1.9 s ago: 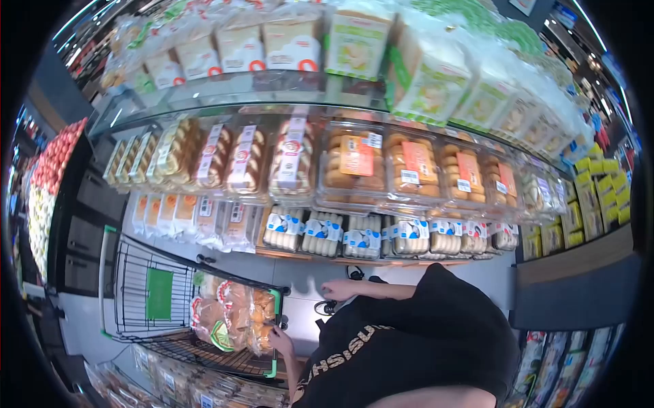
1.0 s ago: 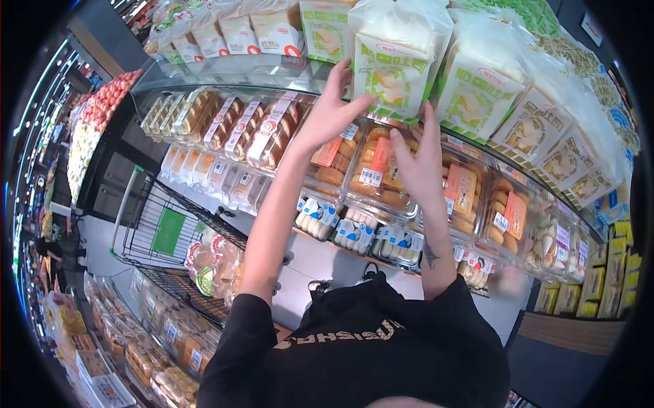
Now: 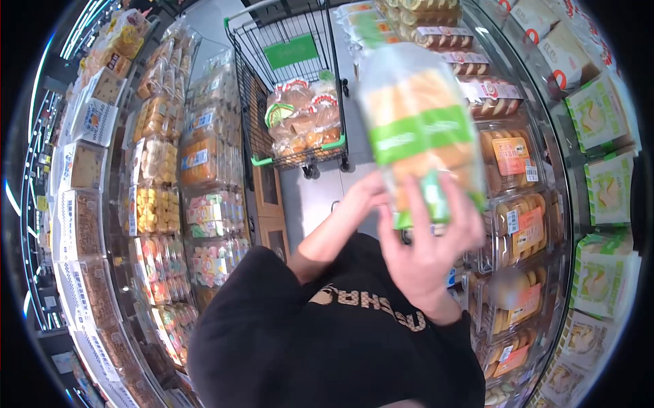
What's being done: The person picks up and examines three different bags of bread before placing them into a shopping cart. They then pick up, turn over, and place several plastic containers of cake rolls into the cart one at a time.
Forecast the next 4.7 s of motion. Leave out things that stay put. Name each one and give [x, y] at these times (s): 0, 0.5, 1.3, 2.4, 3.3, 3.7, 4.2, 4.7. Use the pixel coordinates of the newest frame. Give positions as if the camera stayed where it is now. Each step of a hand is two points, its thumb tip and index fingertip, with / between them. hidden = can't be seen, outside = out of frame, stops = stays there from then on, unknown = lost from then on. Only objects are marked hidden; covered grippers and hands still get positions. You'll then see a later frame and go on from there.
shopping cart with green trim: [294, 92] [294, 92] [294, 92] [294, 92] [294, 92] [294, 92] [291, 64] [319, 49]
green-label milk toast bag: [419, 133] [298, 126] [279, 65] [292, 60] [270, 81] [277, 77] stops
left hand: [412, 157]/[437, 141] [290, 137]/[303, 129] [274, 71]/[262, 67] [273, 66]/[286, 73] [258, 77]/[262, 80] [262, 85]/[263, 90] [319, 138]/[323, 137] [321, 147]/[326, 143]
right hand: [396, 210]/[411, 184] [292, 135]/[313, 96] [280, 57]/[285, 51] [296, 44]/[290, 47] [277, 75]/[277, 76] [282, 75]/[292, 70] [337, 136]/[342, 128] [385, 133]/[385, 126]

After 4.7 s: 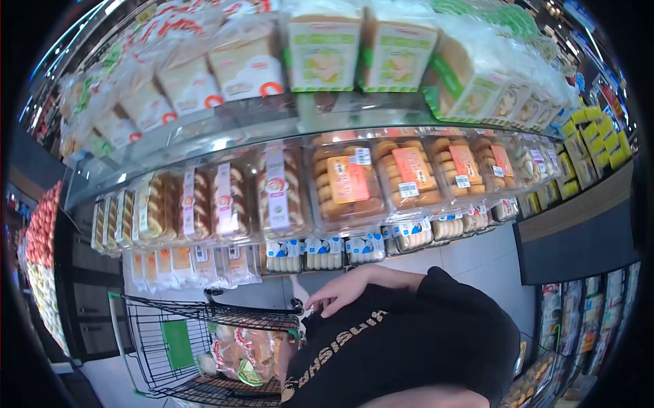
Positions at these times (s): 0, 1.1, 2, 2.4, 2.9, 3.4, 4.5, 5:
shopping cart with green trim: [209, 345] [226, 370] stops
green-label milk toast bag: [465, 84] [454, 83] [292, 284] [303, 304] [317, 295] [304, 311] [266, 342] [197, 334]
left hand: [299, 341]/[293, 335] [452, 112]/[435, 74] [289, 244]/[294, 219] [281, 315]/[283, 290] [294, 344]/[296, 319] [312, 344]/[299, 322] [263, 377]/[239, 379] [190, 354]/[184, 361]
right hand: [324, 312]/[310, 306] [473, 133]/[488, 109] [390, 277]/[392, 252] [386, 299]/[348, 247] [368, 281]/[334, 258] [360, 267]/[326, 264] [239, 373]/[221, 356] [181, 354]/[179, 353]

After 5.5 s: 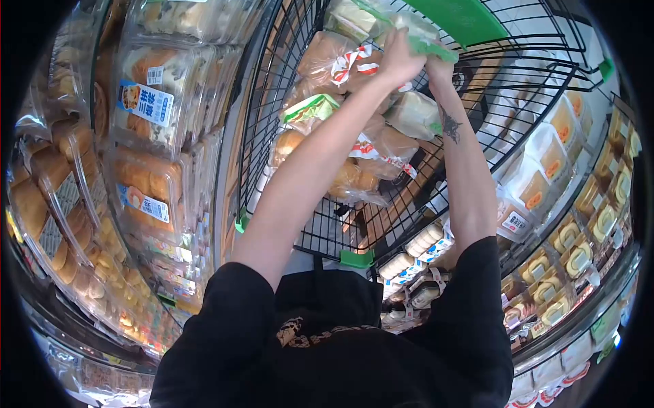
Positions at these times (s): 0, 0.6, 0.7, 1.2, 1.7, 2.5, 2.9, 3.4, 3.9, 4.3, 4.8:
shopping cart with green trim: [368, 128] [368, 128] [368, 128] [382, 157] [381, 185] [324, 269] [316, 284] [328, 319] outside stops
green-label milk toast bag: [417, 37] [342, 173] stops
left hand: [423, 55]/[402, 26] [264, 207]/[260, 191] [257, 222]/[240, 207] [266, 235]/[233, 222] [270, 235]/[243, 219] [248, 279]/[239, 269] [248, 287]/[239, 279] [251, 303]/[244, 296] [319, 367]/[324, 373] outside outside
right hand: [425, 47]/[425, 41] [433, 94]/[460, 86] [431, 168]/[461, 161] [371, 258]/[391, 250] [369, 266]/[384, 256] [344, 292]/[354, 286] [340, 288]/[346, 283] [328, 307]/[338, 299] outside outside outside

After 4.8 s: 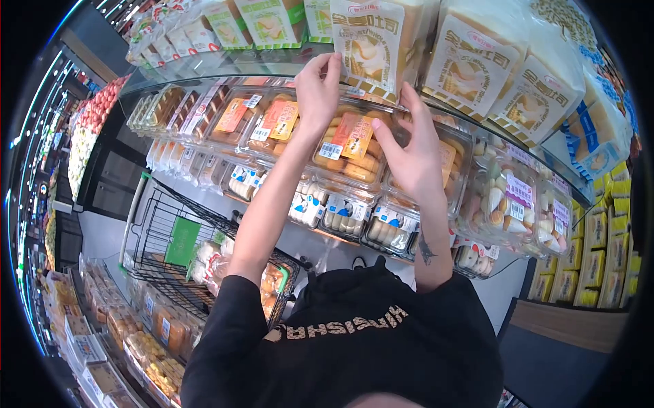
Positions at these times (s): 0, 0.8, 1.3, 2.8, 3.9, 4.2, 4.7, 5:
gold-label whole wheat toast bag: [376, 43] [247, 201] [259, 271] [286, 290] [281, 281] [276, 280] [222, 293] [206, 279]
left hand: [338, 55]/[336, 58] [275, 196]/[293, 168] [239, 294]/[245, 272] [245, 317]/[251, 296] [277, 310]/[250, 284] [247, 298]/[252, 287] [194, 309]/[205, 299] [177, 293]/[184, 285]
right hand: [376, 123]/[407, 88] [273, 274]/[262, 265] [260, 290]/[267, 218] [291, 263]/[287, 247] [286, 285]/[280, 248] [262, 276]/[269, 265] [215, 302]/[206, 272] [204, 289]/[189, 262]

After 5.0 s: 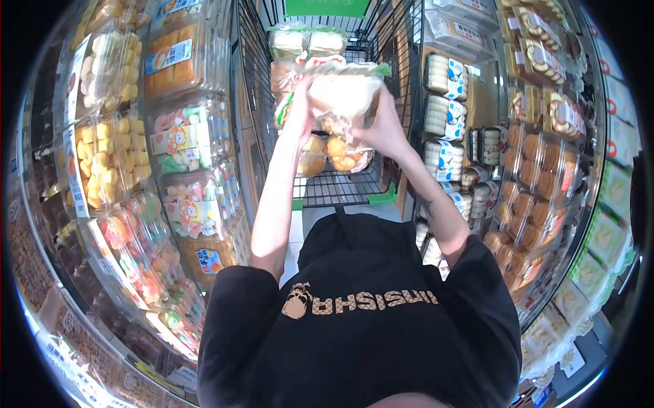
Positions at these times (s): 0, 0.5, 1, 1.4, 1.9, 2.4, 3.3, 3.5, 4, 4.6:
shopping cart with green trim: [327, 92] [327, 92] [327, 92] [327, 92] [327, 72] [361, 78] [333, 93] stops
gold-label whole wheat toast bag: [342, 99] [373, 24] [363, 48] [362, 42] stops
gold-label whole wheat toast bag: [540, 317] [540, 317] [540, 317] [540, 317] [540, 317] [540, 317] [553, 285] [548, 278] [509, 277] [405, 244]
left hand: [307, 75]/[320, 72] [345, 1]/[355, 1] [363, 36]/[354, 36] [335, 129]/[336, 127] [355, 207]/[355, 196] [426, 254]/[434, 243] [554, 326]/[558, 313] [551, 331]/[556, 318] [521, 322]/[531, 305] [408, 293]/[409, 278]
right hand: [351, 130]/[382, 81] [372, 32]/[389, 7] [372, 51]/[372, 42] [388, 140]/[389, 123] [388, 191]/[397, 178] [500, 293]/[508, 278] [525, 341]/[528, 352] [522, 335]/[530, 347] [503, 346]/[518, 356] [448, 296]/[439, 285]

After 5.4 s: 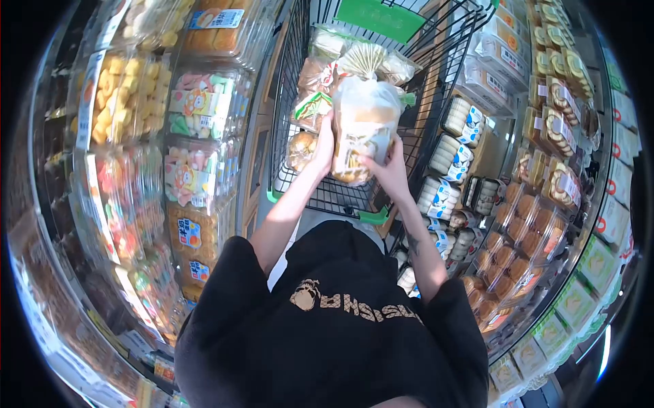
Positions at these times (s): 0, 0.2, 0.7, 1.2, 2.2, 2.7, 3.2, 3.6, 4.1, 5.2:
shopping cart with green trim: [363, 97] [363, 97] [363, 97] [363, 97] [356, 83] [434, 140] [482, 361] stops
gold-label whole wheat toast bag: [365, 124] [358, 111] [346, 159] [356, 106] [344, 22] [344, 22] [344, 22] [344, 22] [344, 22] hidden
gold-label whole wheat toast bag: [475, 399] [475, 399] [475, 399] [475, 399] [475, 399] [475, 399] [475, 399] [475, 399] [475, 399] [441, 355]
left hand: [329, 112]/[349, 111] [324, 101]/[334, 101] [320, 148]/[318, 144] [332, 82]/[327, 84] [341, 194]/[343, 189] [369, 222]/[374, 211] [463, 389]/[463, 390] [468, 403]/[482, 396] [468, 402]/[485, 392] [438, 356]/[453, 330]
right hand: [364, 158]/[387, 134] [350, 133]/[370, 112] [337, 178]/[344, 172] [353, 117]/[355, 112] [360, 216]/[362, 206] [411, 257]/[411, 249] [455, 406]/[460, 405] [463, 401]/[462, 403] [465, 398]/[460, 407] [415, 370]/[449, 354]

